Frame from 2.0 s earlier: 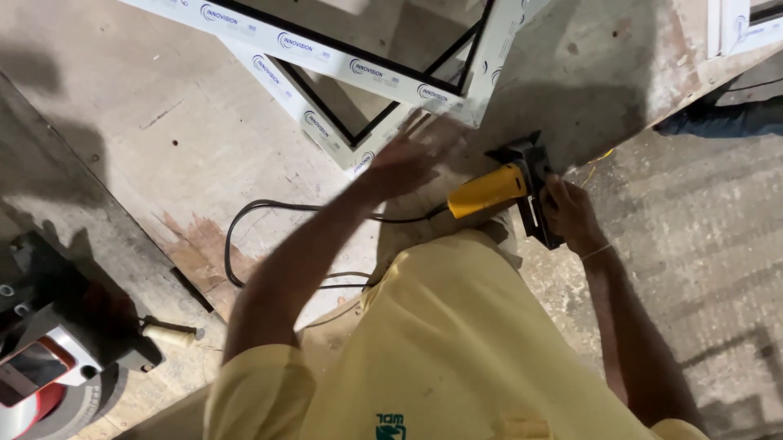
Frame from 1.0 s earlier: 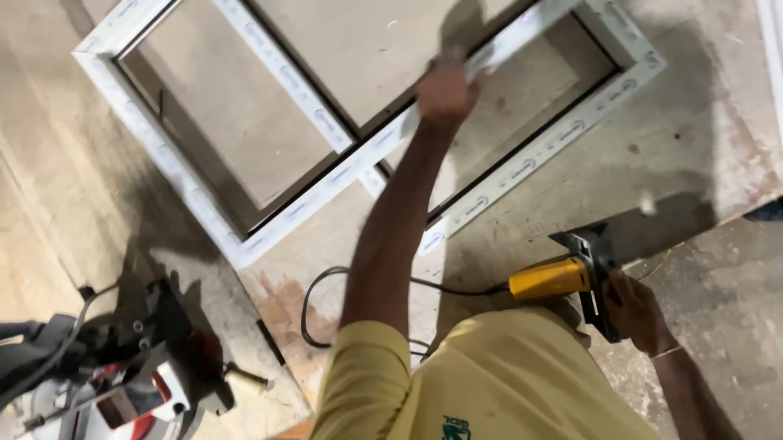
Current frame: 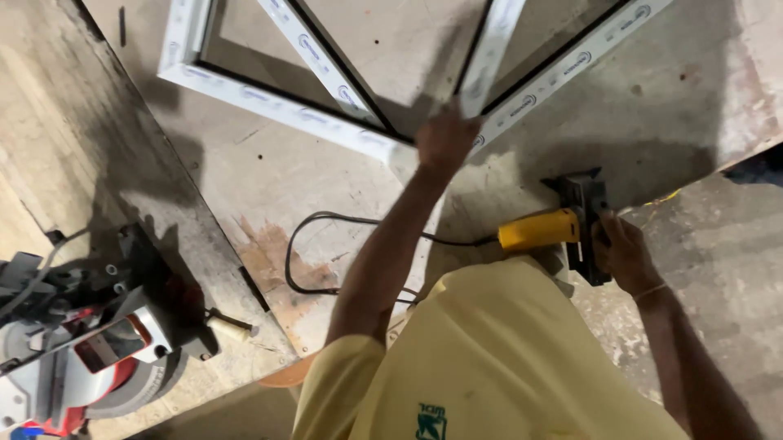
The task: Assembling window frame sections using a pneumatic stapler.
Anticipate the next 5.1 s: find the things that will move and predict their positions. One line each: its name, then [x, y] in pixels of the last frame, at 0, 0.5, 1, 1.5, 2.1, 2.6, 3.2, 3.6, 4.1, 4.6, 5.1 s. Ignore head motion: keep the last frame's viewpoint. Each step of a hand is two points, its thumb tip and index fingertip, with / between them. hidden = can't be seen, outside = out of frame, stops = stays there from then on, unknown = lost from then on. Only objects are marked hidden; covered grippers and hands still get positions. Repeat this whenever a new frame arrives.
yellow and black corded power tool: [563, 227] [551, 229] [521, 180] [493, 146] [501, 161] [502, 161] [504, 174] [501, 158] [499, 156] [502, 171] [508, 176]
white window frame: [343, 55] [400, 72] [418, 109] stops
left hand: [481, 126]/[460, 118] [452, 140]/[431, 108] [495, 204]/[476, 175] [465, 164]/[437, 122] [509, 171]/[491, 143] [501, 168]/[490, 140] [510, 209]/[499, 177] [500, 163]/[482, 136] [499, 166]/[481, 130] [506, 200]/[493, 159] [513, 219]/[501, 185]
right hand: [611, 212]/[598, 234] [596, 205]/[585, 227] [555, 178]/[545, 196] [525, 131]/[520, 154] [522, 132]/[517, 157] [526, 134]/[520, 160] stops

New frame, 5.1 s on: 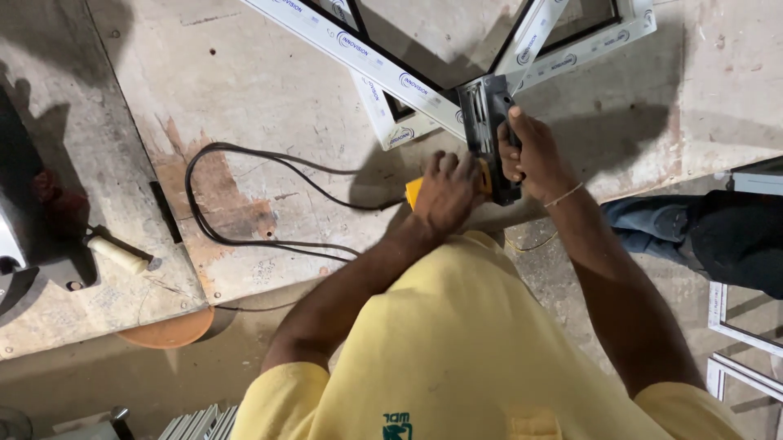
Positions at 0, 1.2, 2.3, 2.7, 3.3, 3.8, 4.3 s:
yellow and black corded power tool: [487, 149] [526, 206] [542, 202] [541, 204] [540, 204] [513, 202] [537, 186]
white window frame: [428, 43] [414, 28] outside outside [522, 18] stops
left hand: [484, 196]/[476, 159] [448, 141]/[457, 100] [407, 144]/[375, 94] [520, 74]/[482, 61] [478, 270]/[475, 252] [509, 272]/[496, 260] [510, 272]/[501, 262]
right hand: [516, 108]/[504, 137] [561, 207]/[548, 232] [580, 202]/[565, 221] [577, 202]/[562, 225] [576, 194]/[566, 217] [555, 197]/[553, 224] [583, 183]/[577, 217]

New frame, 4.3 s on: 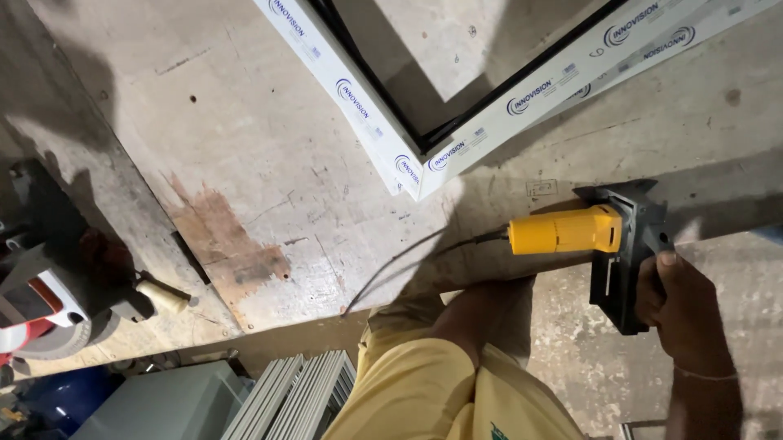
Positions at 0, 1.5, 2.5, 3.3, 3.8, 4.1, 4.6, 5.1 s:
yellow and black corded power tool: [599, 238] [583, 289] [559, 162] [555, 168] [546, 191] [556, 164] [547, 189] [552, 185]
left hand: [551, 315]/[545, 295] [505, 149]/[472, 173] [541, 173]/[547, 97] [545, 160]/[550, 118] [517, 232]/[529, 190] [543, 159]/[551, 116] [519, 227]/[537, 183] [525, 211]/[543, 167]
right hand: [667, 252]/[647, 290] [645, 307]/[609, 312] [624, 158]/[582, 184] [619, 152]/[583, 179] [620, 155]/[581, 179] [618, 154]/[581, 181] [622, 158]/[581, 183] [625, 158]/[586, 182]

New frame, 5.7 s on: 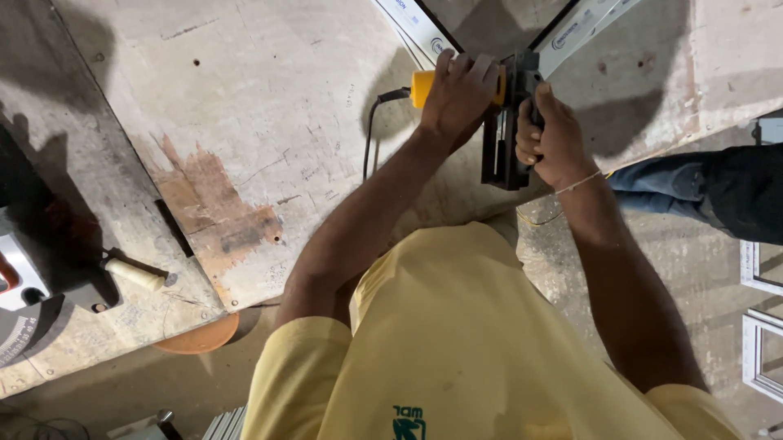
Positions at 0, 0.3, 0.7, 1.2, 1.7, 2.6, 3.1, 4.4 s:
yellow and black corded power tool: [504, 108] [505, 130] [505, 114] [515, 106] [534, 158] [548, 156] [548, 163] [533, 171]
white window frame: [492, 24] [492, 24] [492, 24] [492, 24] outside outside outside outside
left hand: [487, 90]/[493, 65] [491, 171]/[491, 134] [492, 114]/[491, 83] [509, 115]/[494, 71] [464, 95]/[451, 111] [385, 101]/[367, 102] [227, 151]/[233, 152] unknown
right hand: [547, 85]/[526, 115] [549, 88]/[527, 119] [547, 88]/[525, 120] [551, 103]/[534, 135] [581, 144]/[571, 163] [593, 139]/[583, 178] [596, 147]/[585, 179] [575, 148]/[566, 178]

